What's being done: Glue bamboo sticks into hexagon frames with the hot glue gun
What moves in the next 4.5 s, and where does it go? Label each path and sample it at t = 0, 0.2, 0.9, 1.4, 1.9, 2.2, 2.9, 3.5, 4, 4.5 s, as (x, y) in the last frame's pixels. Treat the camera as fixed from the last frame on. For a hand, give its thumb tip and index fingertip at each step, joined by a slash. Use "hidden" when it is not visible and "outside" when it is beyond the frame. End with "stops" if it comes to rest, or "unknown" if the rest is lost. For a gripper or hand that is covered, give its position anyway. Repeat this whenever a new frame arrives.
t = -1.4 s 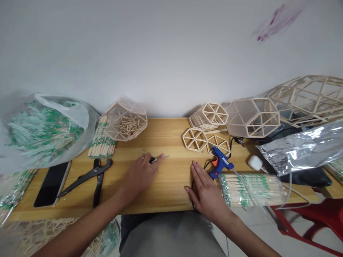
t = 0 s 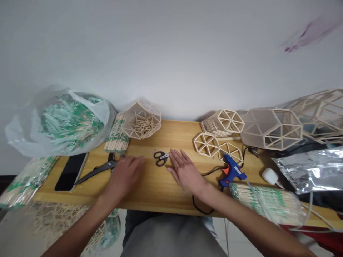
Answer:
small black-handled scissors: (163, 157) (163, 157) (163, 157) (164, 164) (166, 160) (164, 162) (167, 157) (167, 156) (172, 160) (178, 163)
left hand: (138, 162)/(141, 157) (80, 165)/(82, 166) (158, 170)/(160, 159) (157, 173)/(165, 162) (167, 169)/(169, 155) (164, 168)/(167, 155) (165, 158)/(168, 148) (165, 157)/(167, 148) (168, 165)/(173, 156) (172, 168)/(178, 159)
right hand: (167, 168)/(168, 154) (170, 172)/(170, 159) (169, 170)/(168, 156) (170, 174)/(168, 161) (170, 166)/(169, 154) (169, 168)/(167, 155) (170, 156)/(167, 147) (168, 155)/(165, 147) (175, 164)/(173, 154) (181, 168)/(178, 157)

